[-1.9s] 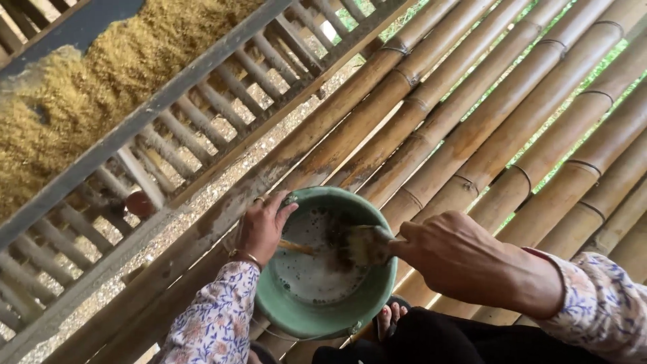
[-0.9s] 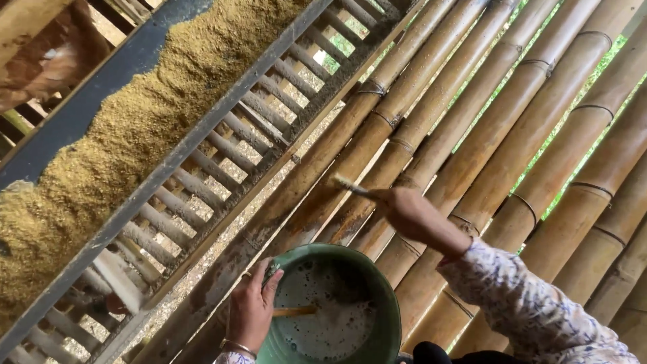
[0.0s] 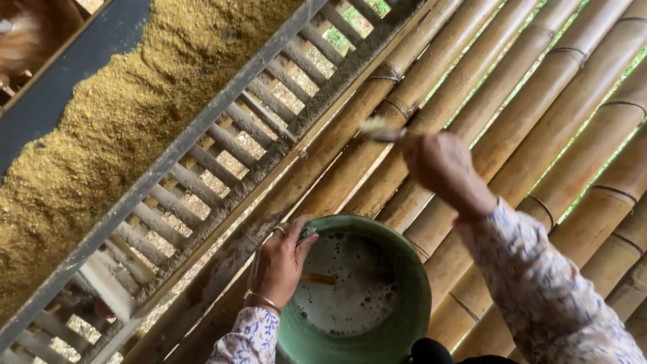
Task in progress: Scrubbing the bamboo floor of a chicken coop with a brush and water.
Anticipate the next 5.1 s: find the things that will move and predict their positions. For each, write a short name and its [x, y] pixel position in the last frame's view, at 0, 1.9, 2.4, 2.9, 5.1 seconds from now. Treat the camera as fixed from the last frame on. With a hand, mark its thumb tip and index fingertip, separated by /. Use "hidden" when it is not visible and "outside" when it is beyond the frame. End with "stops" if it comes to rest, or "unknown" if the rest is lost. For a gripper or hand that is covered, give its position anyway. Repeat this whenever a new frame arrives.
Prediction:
scrubbing brush with red handle: [390, 134] [381, 183] [372, 131] [382, 106] [344, 142]
green plastic bucket: [349, 291] [337, 338] [340, 339] [329, 303] [293, 331]
left hand: [311, 238]/[307, 218] [289, 299]/[296, 260] [292, 299]/[293, 261] [279, 267]/[276, 240] [242, 306]/[236, 265]
right hand: [406, 141]/[387, 128] [390, 208]/[383, 188] [386, 154]/[378, 142] [390, 125]/[384, 121] [358, 161]/[354, 151]

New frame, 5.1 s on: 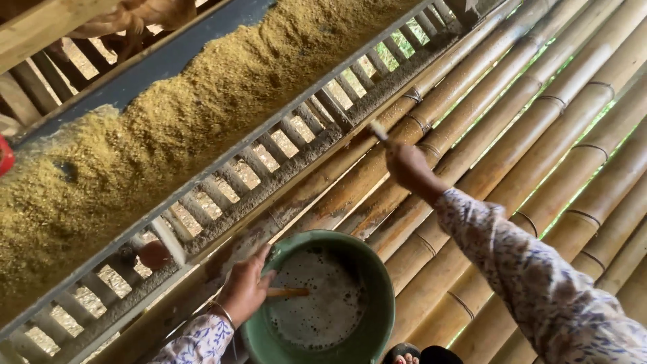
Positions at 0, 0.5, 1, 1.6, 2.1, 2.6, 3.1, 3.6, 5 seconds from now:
scrubbing brush with red handle: [383, 136] [350, 165] [337, 176] [290, 232] [311, 206] [303, 216] [277, 228] [289, 200] [293, 217]
green plastic bucket: [318, 301] [298, 318] [276, 343] [272, 343] [276, 343] [271, 354] [277, 348] stops
left hand: [271, 274]/[269, 235] [253, 290]/[258, 257] [238, 313]/[237, 283] [250, 290]/[250, 256] [248, 290]/[263, 272] [247, 297]/[260, 279] [250, 297]/[261, 279] [243, 303]/[258, 285] [250, 301]/[262, 283]
right hand: [395, 153]/[388, 147] [356, 179]/[347, 167] [340, 196]/[337, 190] [308, 234]/[300, 230] [313, 220]/[314, 210] [310, 234]/[304, 220] [296, 249]/[286, 237] [285, 213]/[284, 212] [299, 238]/[298, 228]

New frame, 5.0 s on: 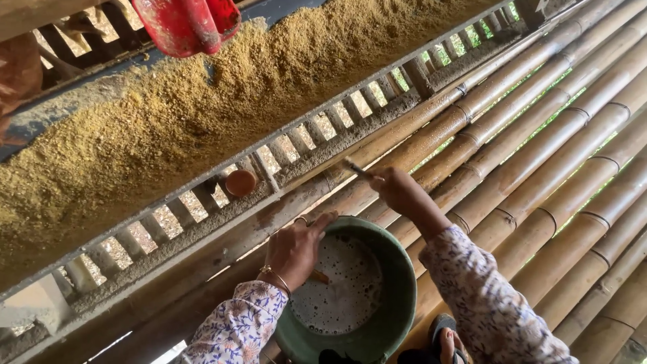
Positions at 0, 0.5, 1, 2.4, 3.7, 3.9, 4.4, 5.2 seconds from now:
scrubbing brush with red handle: [362, 173] [346, 188] [356, 179] [374, 176] [365, 188] [361, 191] [357, 187] [383, 165]
left hand: [317, 243]/[328, 229] [317, 237]/[329, 221] [304, 249]/[322, 227] stops
right hand: [368, 191]/[363, 185] [360, 197]/[354, 192] [373, 189]/[365, 185] [381, 185]/[377, 185] [378, 207]/[365, 198] [376, 213]/[363, 204] [376, 202]/[368, 191] [397, 178]/[387, 174]

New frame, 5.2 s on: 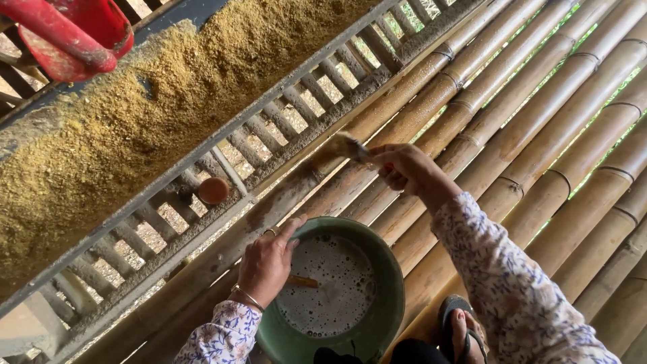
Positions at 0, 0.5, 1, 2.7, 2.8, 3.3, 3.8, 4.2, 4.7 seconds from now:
scrubbing brush with red handle: [357, 152] [351, 160] [345, 169] [364, 143] [383, 129] [415, 223] [426, 246] [496, 251] [457, 163]
green plastic bucket: [329, 292] [330, 292] [338, 287] [352, 263] [352, 265] [357, 274] [392, 268] [397, 262] [398, 257]
left hand: [291, 245]/[301, 216] [293, 247]/[303, 218] [307, 241]/[312, 213] [321, 218]/[331, 187] [326, 216]/[334, 191] [345, 212]/[333, 207] [365, 215]/[343, 213] [364, 216]/[340, 200] [369, 208]/[344, 198]
right hand: [372, 163]/[362, 161] [368, 161]/[357, 163] [369, 165]/[358, 167] [371, 165]/[361, 162] [375, 159]/[367, 155] [472, 243]/[458, 238] [449, 259]/[442, 250] [567, 256]/[528, 258] [468, 178]/[462, 181]

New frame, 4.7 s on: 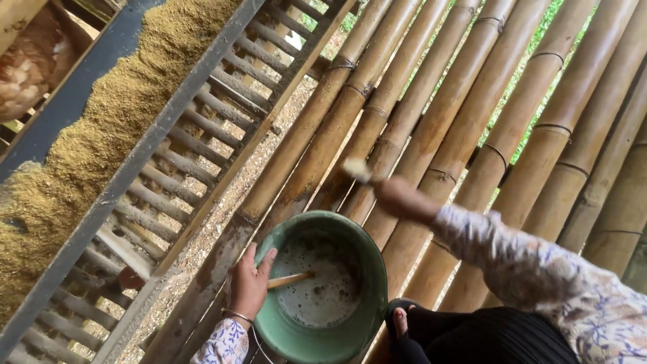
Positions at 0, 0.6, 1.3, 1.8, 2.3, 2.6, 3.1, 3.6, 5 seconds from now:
scrubbing brush with red handle: [364, 176] [355, 191] [365, 137] [378, 148] [386, 136] [372, 150] [369, 157] [358, 165] [337, 195]
green plastic bucket: [318, 287] [324, 285] [324, 287] [318, 301] [303, 295] [297, 294] [295, 299] [277, 304] [240, 324]
left hand: [275, 251]/[259, 243] [276, 259]/[254, 242] [274, 266]/[252, 250] [270, 279]/[251, 260] [261, 275]/[245, 256] [255, 278]/[239, 259] [255, 278]/[243, 256] [244, 277]/[233, 254] [295, 249]/[295, 245]
right hand: [376, 189]/[377, 191] [376, 189]/[364, 192] [381, 150]/[373, 152] [386, 167]/[376, 158] [395, 152]/[387, 151] [391, 170]/[388, 174] [380, 174]/[369, 173] [366, 186]/[362, 178] [347, 211]/[347, 210]

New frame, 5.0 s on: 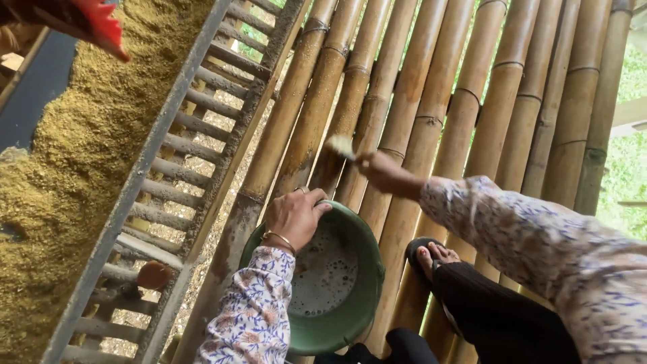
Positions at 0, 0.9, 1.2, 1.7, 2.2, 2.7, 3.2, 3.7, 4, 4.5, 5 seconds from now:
scrubbing brush with red handle: [348, 153] [358, 165] [356, 182] [360, 191] [411, 178] [364, 172] [355, 185] [354, 197] [360, 159] [356, 177] [345, 167]
green plastic bucket: [312, 277] [339, 281] [341, 278] [348, 278] [341, 273] [335, 279] [319, 283] [309, 286] stops
left hand: [328, 206]/[324, 205] [322, 212]/[320, 206] [312, 225]/[308, 218] [315, 225]/[314, 212] [401, 189]/[398, 175] [317, 244]/[290, 227] [275, 246]/[264, 241] [257, 257]/[238, 247] [257, 258]/[240, 251] [259, 256]/[241, 247] [263, 254]/[248, 255]
right hand: [361, 166]/[359, 166] [376, 180]/[367, 177] [380, 144]/[379, 152] [388, 200]/[377, 198] [427, 190]/[411, 176] [372, 182]/[366, 179] [364, 196]/[361, 193] [365, 210]/[359, 202] [363, 180]/[360, 169] [364, 195]/[357, 189] [354, 193]/[354, 189]

